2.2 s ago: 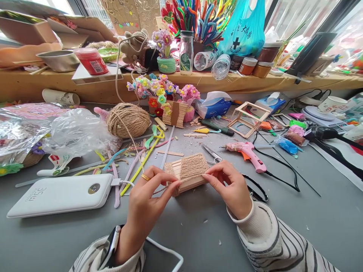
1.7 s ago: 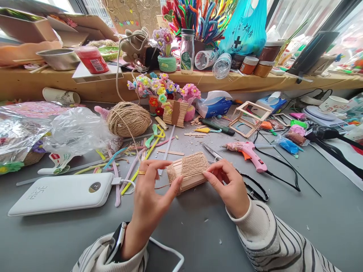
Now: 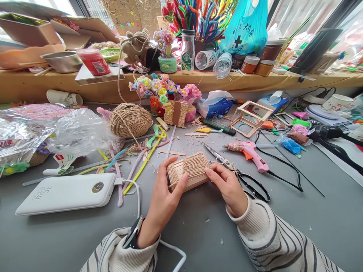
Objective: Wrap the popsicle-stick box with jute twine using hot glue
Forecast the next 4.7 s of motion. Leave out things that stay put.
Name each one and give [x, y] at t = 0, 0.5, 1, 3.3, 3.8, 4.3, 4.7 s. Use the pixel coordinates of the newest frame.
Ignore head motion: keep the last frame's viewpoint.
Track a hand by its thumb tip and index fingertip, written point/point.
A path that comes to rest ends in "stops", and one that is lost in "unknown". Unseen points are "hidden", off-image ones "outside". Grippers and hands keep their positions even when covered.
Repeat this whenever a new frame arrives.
twine-wrapped popsicle-stick box: [189, 172] [189, 171] [188, 169] [197, 144] [170, 134] [187, 149] [189, 149]
jute twine strand: [149, 158] [149, 158] [149, 158] hidden [137, 140] hidden hidden
left hand: [183, 174]/[176, 161] [186, 175]/[177, 161] [184, 172]/[171, 159] [209, 150]/[172, 162] [181, 147]/[153, 134] [186, 159]/[173, 140] [186, 156]/[178, 141]

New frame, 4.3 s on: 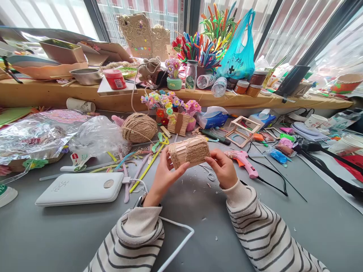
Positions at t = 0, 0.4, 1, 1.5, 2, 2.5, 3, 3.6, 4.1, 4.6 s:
twine-wrapped popsicle-stick box: [189, 153] [190, 153] [190, 154] [189, 161] [190, 160] [190, 160] [190, 160] [188, 163] [189, 160] [188, 161]
pink hot glue gun: [242, 159] [242, 159] [242, 159] [242, 159] [242, 159] [239, 157] [241, 149] [237, 146] [227, 154] [224, 155]
jute twine strand: hidden hidden hidden hidden [177, 162] [166, 157] [161, 156] [154, 134] stops
left hand: [187, 161]/[177, 146] [188, 159]/[180, 147] [186, 159]/[179, 147] [184, 165]/[175, 150] [182, 166]/[185, 164] [171, 161]/[173, 161] [155, 152]/[154, 148] [181, 179]/[175, 155] [185, 178]/[174, 157] [186, 179]/[173, 156]
right hand: [205, 157]/[204, 159] [208, 158]/[206, 162] [199, 159]/[205, 165] [198, 161]/[204, 168] [211, 154]/[212, 162] [235, 160]/[244, 162] [238, 155]/[245, 154] [231, 154]/[241, 159] [223, 160]/[231, 165] [220, 162]/[227, 164]

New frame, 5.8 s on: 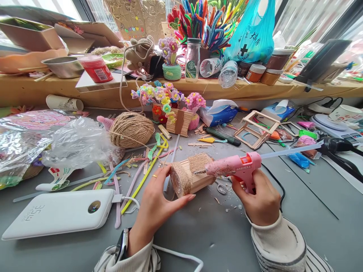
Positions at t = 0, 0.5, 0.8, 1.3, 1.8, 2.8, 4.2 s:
pink hot glue gun: [238, 167] [239, 166] [240, 166] [241, 166] [243, 166] [248, 165] [253, 164]
right hand: [236, 173]/[243, 181] [237, 173]/[245, 182] [239, 173]/[245, 181] [242, 173]/[245, 177] [243, 173]/[249, 181] [247, 172]/[253, 181] [253, 172]/[257, 178]

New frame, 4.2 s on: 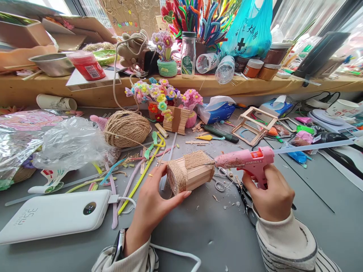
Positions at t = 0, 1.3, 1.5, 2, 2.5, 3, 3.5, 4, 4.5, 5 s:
pink hot glue gun: [250, 161] [253, 161] [254, 161] [255, 164] [256, 166] [262, 158] [250, 154] [243, 156] [251, 163] [251, 163]
jute twine strand: [140, 144] [140, 144] [140, 144] [140, 144] [140, 144] [140, 144] [140, 144] [138, 173] [164, 190] [197, 211]
left hand: [185, 190]/[169, 165] [184, 190]/[169, 165] [185, 189]/[169, 165] [184, 190]/[169, 165] [185, 190]/[169, 165] [184, 190]/[171, 165] [178, 199]/[165, 166] [127, 192]/[118, 174] unknown
right hand: [250, 169]/[254, 175] [254, 170]/[257, 177] [254, 170]/[256, 176] [256, 171]/[258, 165] [255, 172]/[259, 160] [256, 165]/[263, 164] [246, 161]/[255, 163] [240, 162]/[247, 159] [245, 162]/[246, 156] [207, 225]/[199, 209]

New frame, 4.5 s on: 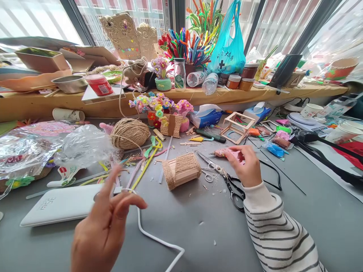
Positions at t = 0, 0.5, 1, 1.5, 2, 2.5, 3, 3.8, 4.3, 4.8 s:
jute twine strand: [161, 175] [186, 187] [181, 178] [174, 180] [176, 180] [182, 180] [181, 180] [184, 174] stops
right hand: [226, 154]/[229, 151] [193, 194]/[187, 185] [197, 176]/[196, 175] [204, 160]/[201, 160] [196, 174]/[200, 158] [199, 172]/[198, 174] [198, 176]/[196, 176] [197, 171]/[200, 160] [199, 169]/[193, 169] [197, 170]/[192, 170]

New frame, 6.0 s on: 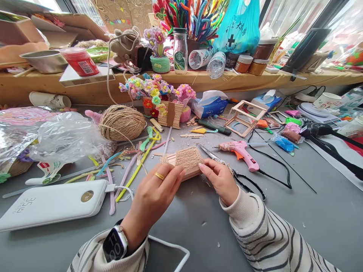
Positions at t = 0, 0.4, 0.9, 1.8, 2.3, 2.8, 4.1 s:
jute twine strand: [185, 168] [184, 169] [184, 169] [184, 169] [184, 169] [184, 170] [139, 160]
left hand: [180, 174]/[183, 170] [178, 174]/[181, 172] [177, 175]/[181, 172] [178, 176]/[181, 172] [178, 176]/[181, 173] [178, 176]/[181, 173] [177, 168]/[161, 148]

